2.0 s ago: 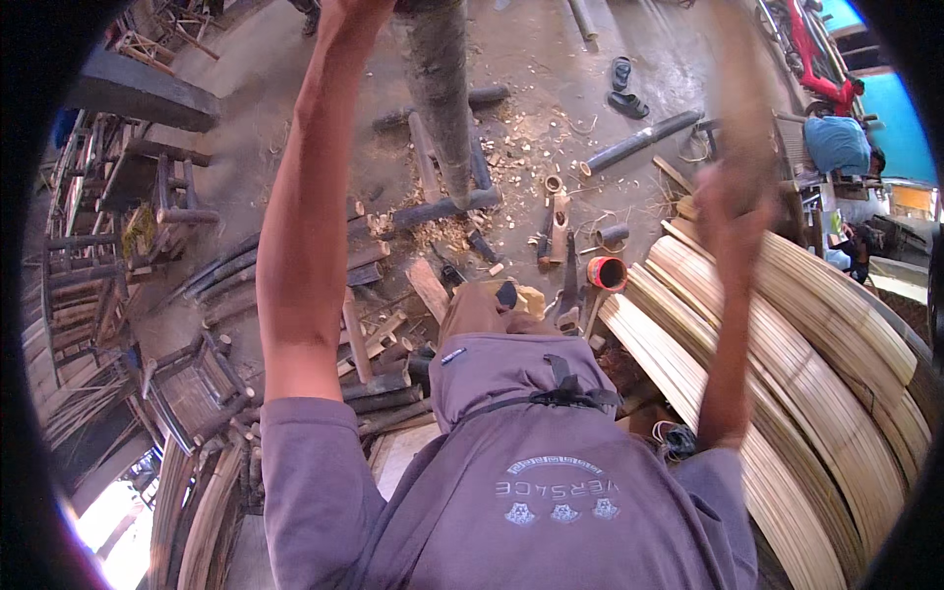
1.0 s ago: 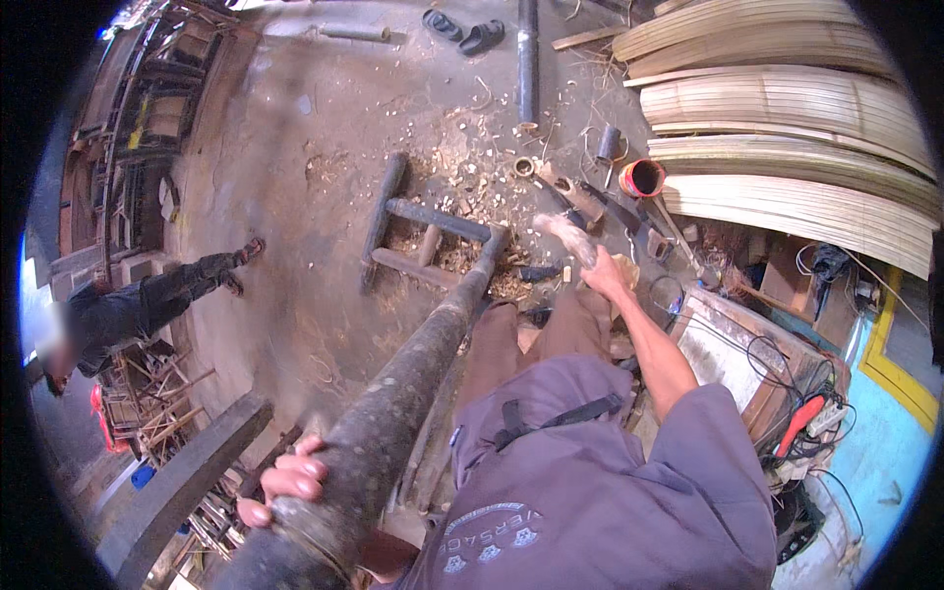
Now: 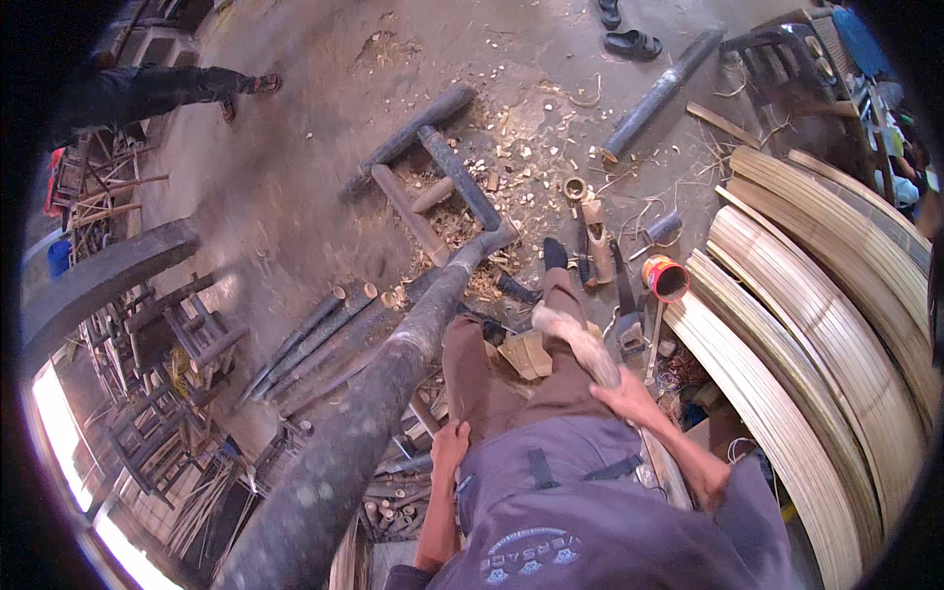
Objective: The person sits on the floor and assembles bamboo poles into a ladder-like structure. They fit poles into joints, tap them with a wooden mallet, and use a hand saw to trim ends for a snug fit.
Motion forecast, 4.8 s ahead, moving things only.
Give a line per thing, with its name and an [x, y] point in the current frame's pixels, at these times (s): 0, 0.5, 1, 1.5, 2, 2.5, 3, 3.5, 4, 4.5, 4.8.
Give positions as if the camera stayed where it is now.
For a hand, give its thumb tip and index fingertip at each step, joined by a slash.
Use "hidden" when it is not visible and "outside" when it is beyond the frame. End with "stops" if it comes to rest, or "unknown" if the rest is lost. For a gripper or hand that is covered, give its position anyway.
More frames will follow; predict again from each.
long dark bamboo pole: [372, 401] [372, 401] [372, 401] [372, 401] [372, 401] [434, 296] [446, 286] [454, 296] [454, 296] [461, 274] [462, 270]
wooden club mallet: [580, 342] [554, 202] [548, 165] [545, 198] stops
left hand: [467, 423]/[458, 426] [421, 305]/[417, 304] [424, 207]/[421, 202] [403, 279]/[392, 267] [430, 279]/[414, 250] [458, 269]/[432, 252] [453, 250]/[438, 243] [506, 246]/[503, 241] [439, 258]/[448, 242] [497, 276]/[449, 257] [457, 276]/[442, 269]
right hand: [594, 392]/[612, 370] [566, 239]/[577, 223] [552, 195]/[565, 184] [547, 185]/[547, 169] [530, 247]/[528, 217] [442, 321]/[422, 267] [431, 253]/[428, 203] [624, 314]/[631, 298] [613, 323]/[617, 309] [522, 207]/[513, 200] [480, 228]/[474, 230]

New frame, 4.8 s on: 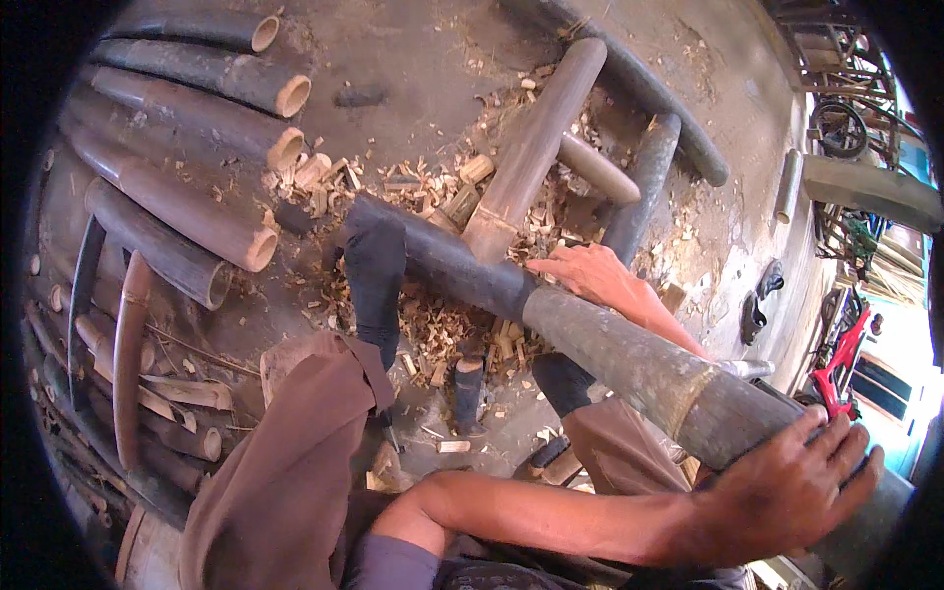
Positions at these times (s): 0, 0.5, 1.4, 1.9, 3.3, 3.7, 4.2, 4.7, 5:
long dark bamboo pole: [708, 410] [710, 415] [860, 469] [872, 523] [643, 476] [640, 474] [646, 475] [649, 468] [654, 456]
curved knife with black handle: [468, 395] [468, 395] [547, 449] [709, 472] [593, 288] [597, 296] [598, 300] [590, 293] [590, 301]
left hand: [854, 489]/[875, 452] [859, 506]/[877, 475] [810, 497]/[872, 397] [821, 570]/[873, 468] outside/[781, 587] outside outside outside outside
right hand: [560, 282]/[546, 270] [604, 302]/[592, 296] [533, 446]/[571, 426] [719, 481]/[708, 450] [583, 296]/[589, 286] [588, 304]/[594, 304] [590, 304]/[591, 310] [582, 301]/[584, 298] [588, 309]/[581, 311]

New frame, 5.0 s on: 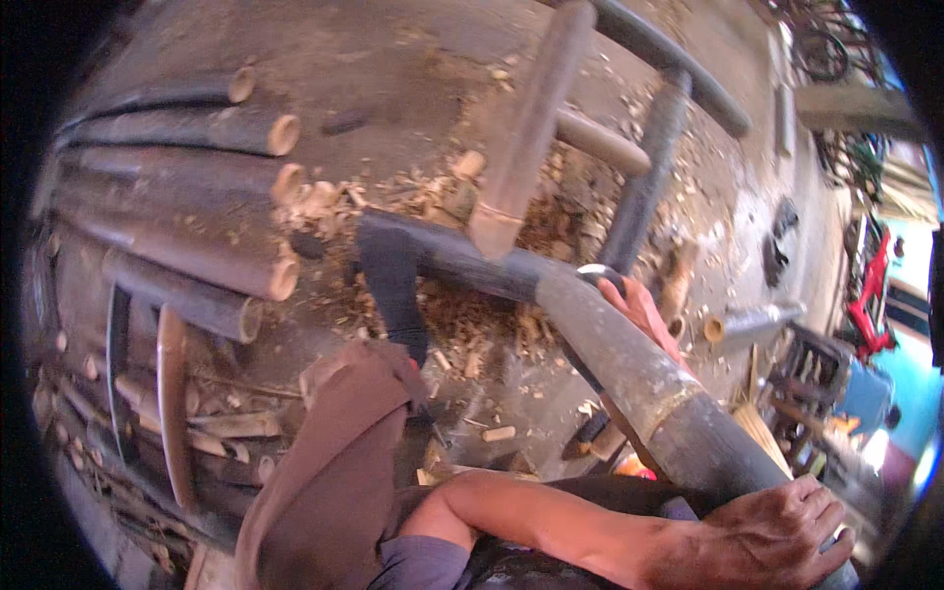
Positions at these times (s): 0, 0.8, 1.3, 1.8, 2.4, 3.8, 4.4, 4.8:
long dark bamboo pole: [676, 413] hidden [833, 457] [853, 386] [870, 420] [778, 388] [874, 394] [906, 395]
curved knife with black handle: [600, 274] [542, 381] [530, 416] stops
right hand: [603, 282]/[599, 286] [519, 383]/[547, 353] [758, 313]/[708, 245] [808, 335]/[785, 245] [815, 330]/[787, 250] [790, 295]/[762, 228] [772, 288]/[737, 230] [801, 303]/[764, 234]

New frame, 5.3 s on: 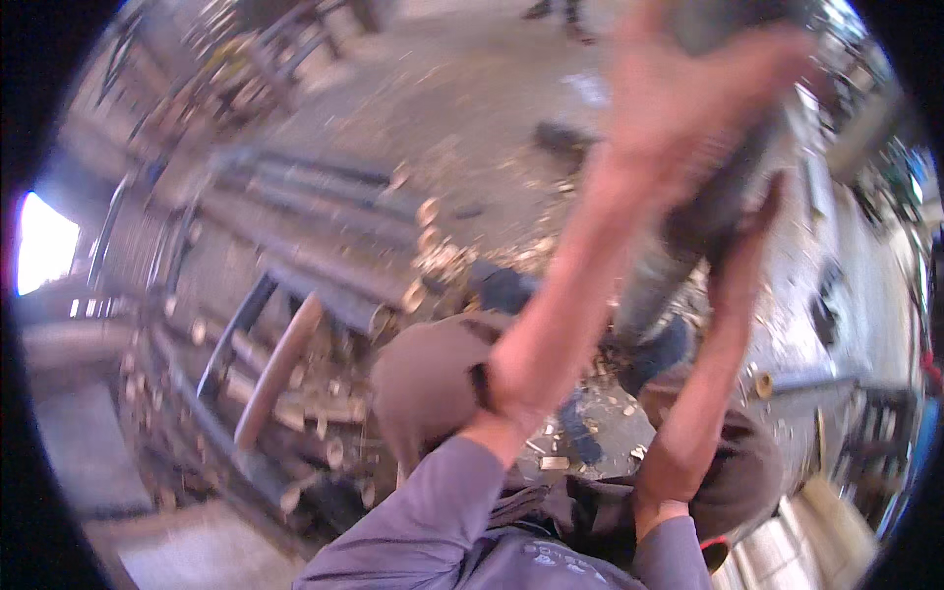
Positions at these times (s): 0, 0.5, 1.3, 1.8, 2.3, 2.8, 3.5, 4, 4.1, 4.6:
long dark bamboo pole: [726, 170] [439, 217] [400, 236] [383, 256] [333, 240] [349, 241] stops
curved knife with black handle: [578, 435] [578, 435] [578, 435] [578, 435] [578, 435] [578, 435] [637, 356] [580, 358] [580, 357] [582, 331]
left hand: [742, 202]/[689, 118] [342, 199]/[408, 142] [396, 257]/[425, 246] [403, 266]/[428, 261] [397, 272]/[390, 283] [463, 227]/[459, 223] [593, 328]/[581, 292] [588, 324]/[580, 294] [590, 324]/[580, 297] [598, 317]/[581, 295]
right hand: [785, 239]/[729, 202] [704, 329]/[672, 321] [651, 279]/[655, 294] [571, 286]/[560, 300] [455, 261]/[440, 279] [591, 307]/[593, 316] [622, 363]/[628, 359] [586, 341]/[577, 346] [586, 340]/[578, 346] [586, 327]/[578, 333]

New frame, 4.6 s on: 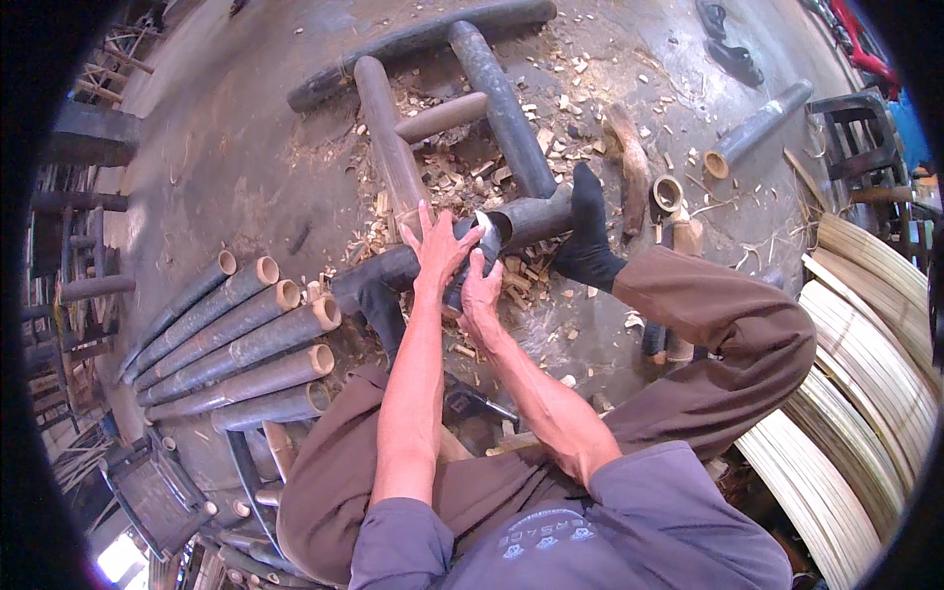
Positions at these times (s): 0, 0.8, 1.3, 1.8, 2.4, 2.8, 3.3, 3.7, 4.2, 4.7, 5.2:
curved knife with black handle: [475, 263] [521, 271] [514, 246] [472, 272] [466, 297] [458, 300] [471, 302] [508, 287] [524, 242] [517, 238] [516, 261]
left hand: [482, 231]/[451, 219] [505, 226]/[466, 215] [463, 226]/[435, 211] [451, 245]/[437, 225] [464, 238]/[440, 221] [471, 248]/[438, 224] [484, 257]/[431, 224] [466, 213]/[426, 208] [578, 212]/[580, 206] [562, 208]/[568, 207] [554, 246]/[555, 250]
right hand: [477, 251]/[477, 258] [513, 243]/[511, 280] [507, 238]/[506, 254] [465, 250]/[461, 263] [475, 266]/[463, 280] [466, 271]/[454, 285] [474, 281]/[466, 295] [506, 271]/[511, 265] [601, 228]/[595, 221] [586, 230]/[585, 222] [567, 279]/[567, 267]

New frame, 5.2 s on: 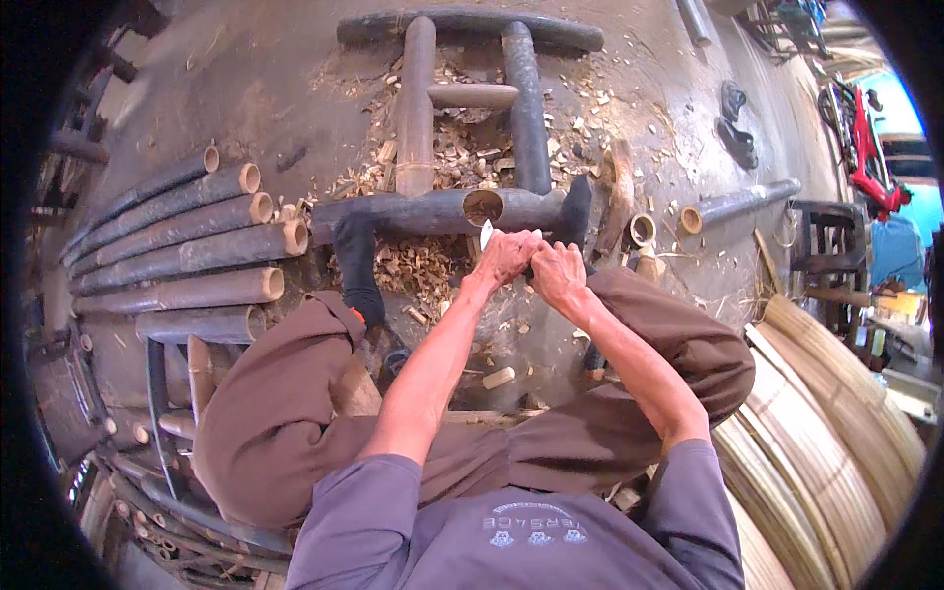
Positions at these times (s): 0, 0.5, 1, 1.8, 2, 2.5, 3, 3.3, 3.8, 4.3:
curved knife with black handle: [504, 237] [509, 260] [467, 259] [522, 331] stops
ladder-like bamboo frame: [472, 96] [472, 96] [472, 96] [472, 96] [481, 97] [500, 95] [554, 113] [563, 111] [552, 114] [552, 114]
tape measure: [394, 363] [394, 363] [394, 363] [394, 363] [394, 363] [394, 363] [394, 363] [394, 363] [394, 363] [419, 362]
left hand: [539, 239]/[536, 244] [453, 220]/[438, 173] [457, 231]/[447, 182] [420, 168]/[401, 162] [337, 183]/[308, 182] [355, 202]/[335, 203] [411, 209]/[386, 206] [422, 208]/[394, 201] [376, 165]/[358, 153] [409, 196]/[401, 191]
right hand: [539, 273]/[542, 263] [499, 253]/[499, 253] [471, 246]/[465, 254] [512, 308]/[525, 303] [486, 225]/[493, 221] [504, 180]/[517, 175] [558, 192]/[557, 196] [566, 200]/[565, 199] [420, 336]/[418, 318] [424, 374]/[400, 340]

